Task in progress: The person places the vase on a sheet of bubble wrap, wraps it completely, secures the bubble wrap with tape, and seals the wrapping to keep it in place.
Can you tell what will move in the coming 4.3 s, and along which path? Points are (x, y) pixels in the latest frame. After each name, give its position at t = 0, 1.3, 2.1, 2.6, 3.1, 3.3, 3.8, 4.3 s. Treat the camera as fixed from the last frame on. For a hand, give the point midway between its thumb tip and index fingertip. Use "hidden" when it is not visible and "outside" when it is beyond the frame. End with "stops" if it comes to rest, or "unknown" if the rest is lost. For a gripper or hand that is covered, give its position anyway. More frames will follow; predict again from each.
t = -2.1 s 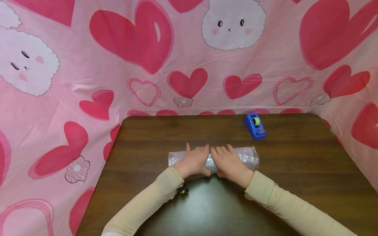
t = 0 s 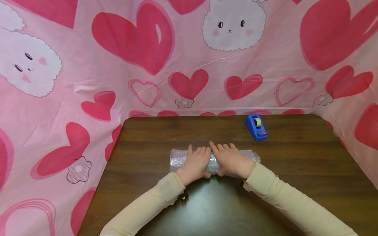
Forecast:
right hand: (214, 159) (215, 162) (214, 160) (217, 165) (216, 161) (217, 159) (225, 158) (216, 158)

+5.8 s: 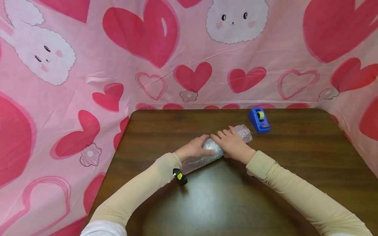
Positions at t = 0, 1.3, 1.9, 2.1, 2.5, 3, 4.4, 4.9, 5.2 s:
strip of clear tape: hidden hidden hidden hidden hidden (267, 126) (266, 127) (267, 131) (267, 133)
right hand: (218, 147) (262, 116) (267, 120) (266, 121) (265, 122) (269, 124) (270, 127) (269, 131) (269, 132)

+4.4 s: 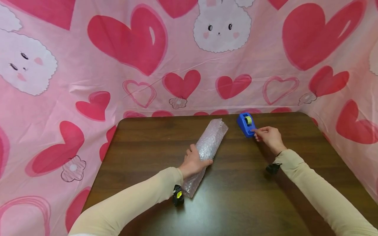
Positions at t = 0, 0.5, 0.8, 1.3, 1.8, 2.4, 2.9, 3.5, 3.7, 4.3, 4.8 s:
strip of clear tape: (253, 130) (254, 134) (255, 137) (252, 139) (246, 139) (241, 130) (224, 130) (206, 135) (208, 137) (210, 143) (211, 145)
right hand: (257, 131) (257, 134) (257, 135) (255, 138) (249, 135) (242, 131) (226, 134) (209, 137) (210, 139) (211, 144) (214, 145)

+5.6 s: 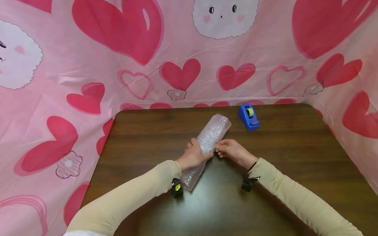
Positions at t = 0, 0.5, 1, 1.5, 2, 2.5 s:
left hand: (204, 149) (204, 148) (205, 149) (202, 142) (200, 149) (198, 152)
right hand: (215, 149) (214, 149) (215, 152) (221, 154) (228, 157) (229, 156)

